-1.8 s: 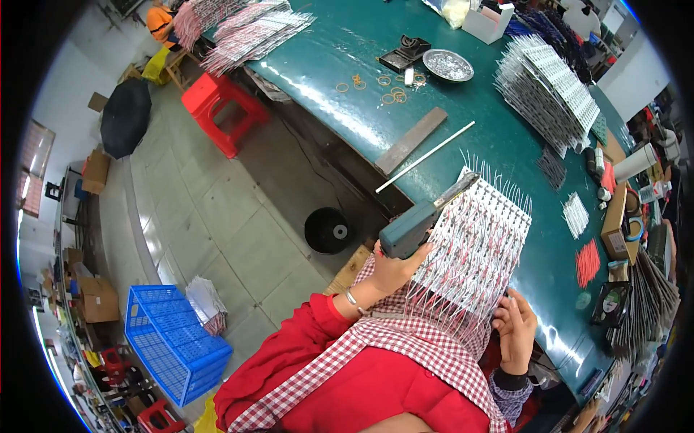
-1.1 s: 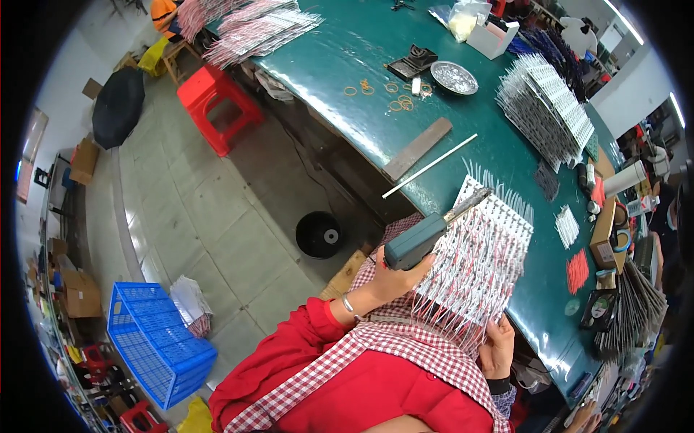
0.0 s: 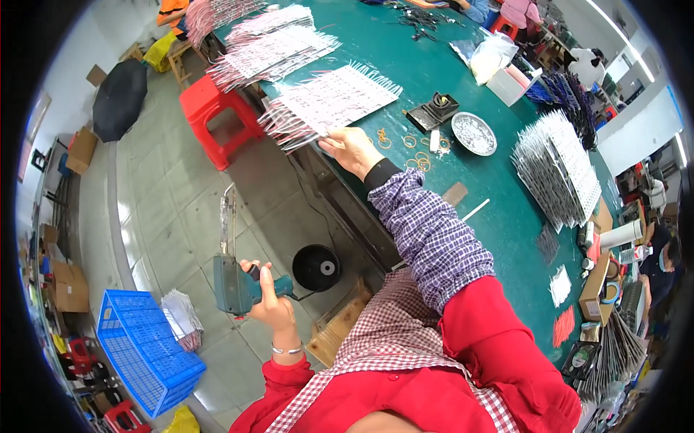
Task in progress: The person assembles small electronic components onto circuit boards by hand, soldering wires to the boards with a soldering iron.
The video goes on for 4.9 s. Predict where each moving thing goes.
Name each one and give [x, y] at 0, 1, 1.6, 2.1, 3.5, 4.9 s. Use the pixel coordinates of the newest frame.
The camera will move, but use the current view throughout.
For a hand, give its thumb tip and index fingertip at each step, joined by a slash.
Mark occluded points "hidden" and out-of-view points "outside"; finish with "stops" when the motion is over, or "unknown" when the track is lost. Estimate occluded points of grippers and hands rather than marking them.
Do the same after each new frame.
green soldering gun: [231, 277] [241, 269] [217, 288] [215, 289] [241, 264] [327, 254]
circuit board panel with red and white wires: [334, 101] [332, 101] [323, 127] [319, 129] [320, 96] [360, 118]
white circuit board panel: [570, 162] [570, 162] [570, 162] [570, 162] [570, 162] [586, 175]
left hand: [262, 270]/[244, 263] [276, 256]/[254, 250] [245, 274]/[232, 270] [238, 274]/[225, 272] [273, 256]/[252, 249] [360, 264]/[347, 246]
right hand: [329, 128]/[323, 124] [310, 158]/[302, 161] [308, 169]/[302, 171] [309, 163]/[311, 157] [345, 132]/[341, 127] [600, 246]/[608, 221]

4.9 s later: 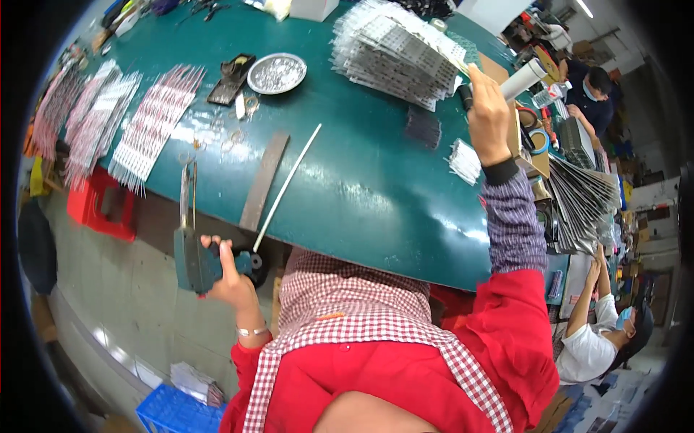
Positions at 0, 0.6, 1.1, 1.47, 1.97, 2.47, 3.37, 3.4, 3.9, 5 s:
green soldering gun: [192, 253] [216, 229] [213, 251] [199, 280] [205, 274] [228, 248] [242, 268] [241, 267] [236, 242] [245, 256]
white circuit board panel: [418, 32] [373, 207] [346, 197] stops
flat dark metal bar: [264, 180] [264, 180] [264, 180] [266, 185] [322, 199] [295, 162] stops
thin white rod: [285, 186] [285, 186] [285, 186] [285, 186] [285, 186] [284, 180] [340, 196] [339, 195] [313, 175] [317, 174]
left hand: [222, 245]/[204, 237] [243, 226]/[227, 216] [237, 241]/[221, 236] [220, 264]/[204, 265] [228, 258]/[213, 258] [254, 241]/[237, 237] [281, 264]/[265, 254] [280, 261]/[265, 251] [270, 233]/[256, 228] [271, 247]/[253, 241]
right hand: [479, 96]/[472, 66] [404, 267]/[393, 249] [275, 171]/[245, 175] [278, 177]/[261, 172] [336, 195]/[320, 187] [367, 176]/[351, 173] [407, 275]/[419, 245] [407, 273]/[418, 244] [373, 267]/[389, 236] [417, 119]/[419, 116]

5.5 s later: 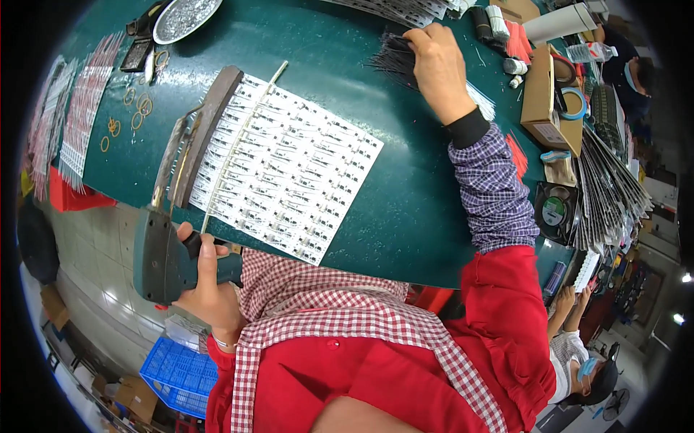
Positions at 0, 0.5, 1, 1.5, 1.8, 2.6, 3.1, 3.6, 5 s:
green soldering gun: [159, 244] [168, 232] [263, 217] [296, 213] [303, 212] [289, 225] [297, 230] [289, 233] [280, 250]
small bunch of black wires: [406, 45] [396, 94] [383, 153] [380, 155] [379, 155] [383, 164] [376, 166] [375, 166] [371, 176]
left hand: [200, 242]/[177, 228] [218, 253]/[182, 218] [288, 248]/[274, 217] [311, 242]/[311, 226] [314, 236]/[307, 221] [305, 246]/[296, 231] [305, 251]/[301, 236] [301, 255]/[294, 240] [295, 267]/[288, 252]
right hand: [422, 48]/[410, 35] [414, 126]/[418, 125] [400, 160]/[389, 149] [397, 167]/[388, 150] [396, 167]/[388, 150] [401, 170]/[393, 155] [389, 177]/[384, 159] [389, 177]/[383, 159] [384, 187]/[379, 168]

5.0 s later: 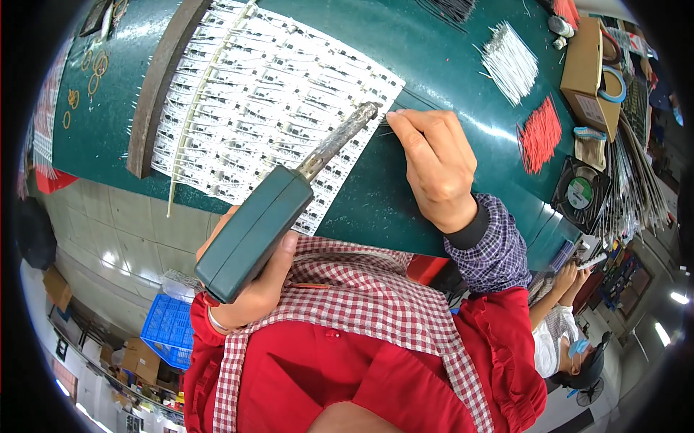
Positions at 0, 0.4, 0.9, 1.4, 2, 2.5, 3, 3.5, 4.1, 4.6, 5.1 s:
green soldering gun: [267, 219] [266, 223] [281, 223] [262, 233] [275, 233] [271, 235] [281, 230] [270, 234] [264, 240] [278, 236] [267, 242]
small bunch of black wires: [387, 123] [384, 137] [379, 137] [379, 141] [377, 146] [378, 144] hidden hidden [374, 156] stops
left hand: [286, 240]/[278, 221] [283, 242]/[276, 221] [289, 246]/[281, 228] [282, 248]/[275, 229] [285, 255]/[277, 233] [285, 255]/[278, 237] [290, 252]/[281, 235] [286, 253]/[277, 236] [281, 256]/[271, 236] [285, 258]/[280, 239] [283, 259]/[274, 242]
right hand: [403, 139]/[401, 115] [408, 146]/[397, 128] [398, 147]/[391, 128] unknown

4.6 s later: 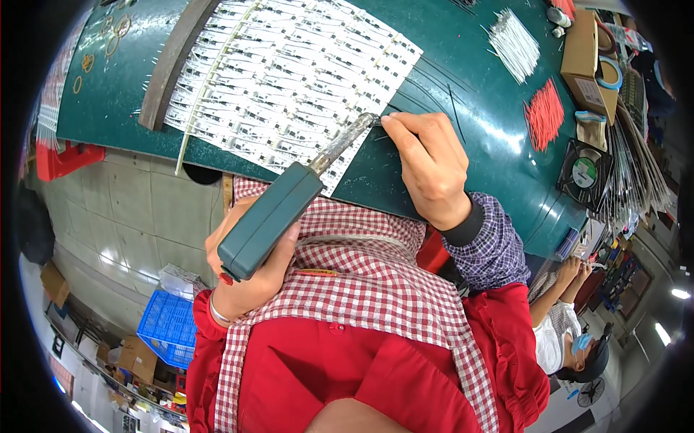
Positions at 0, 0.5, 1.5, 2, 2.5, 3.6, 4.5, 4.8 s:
green soldering gun: [282, 208] [270, 214] [275, 218] [276, 218] [265, 224] [271, 226] [258, 219] [257, 221]
small bunch of black wires: [382, 126] [381, 125] [377, 135] [376, 135] [381, 140] [377, 139] [378, 134] [384, 137]
left hand: [289, 231]/[284, 211] [287, 233]/[278, 214] [286, 239]/[278, 221] [287, 239]/[280, 225] [283, 242]/[273, 222] stops
right hand: [398, 141]/[393, 119] [396, 142]/[393, 119] [396, 149]/[387, 131] [392, 151]/[387, 130] [400, 151]/[389, 136] [394, 155]/[388, 135] [395, 151]/[389, 130] [397, 151]/[393, 131]

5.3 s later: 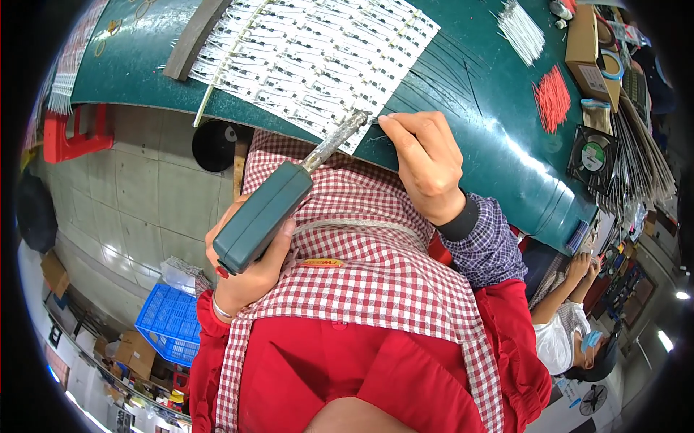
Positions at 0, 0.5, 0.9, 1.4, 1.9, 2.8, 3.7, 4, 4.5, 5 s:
green soldering gun: [273, 206] [275, 206] [263, 211] [271, 211] [269, 214] [270, 218] [244, 217] [239, 199] [276, 162] [290, 163]
small bunch of black wires: [378, 123] [379, 123] [381, 127] [373, 129] [371, 129] [366, 137] [377, 148] [440, 161] [428, 91] [419, 112]
left hand: [287, 226]/[277, 209] [288, 227]/[280, 211] [283, 228]/[271, 209] [284, 231]/[275, 215] [285, 233]/[275, 218] [281, 236]/[272, 222] [274, 234]/[264, 214] [269, 219]/[261, 198] [298, 192]/[290, 169] [297, 188]/[293, 167]
right hand: [396, 139]/[390, 119] [394, 141]/[389, 118] [398, 141]/[392, 121] [393, 146]/[385, 125] [390, 146]/[383, 127] [385, 148]/[375, 134] [401, 162]/[393, 147] [461, 171]/[456, 159] [426, 95]/[429, 80] [426, 109]/[416, 87]

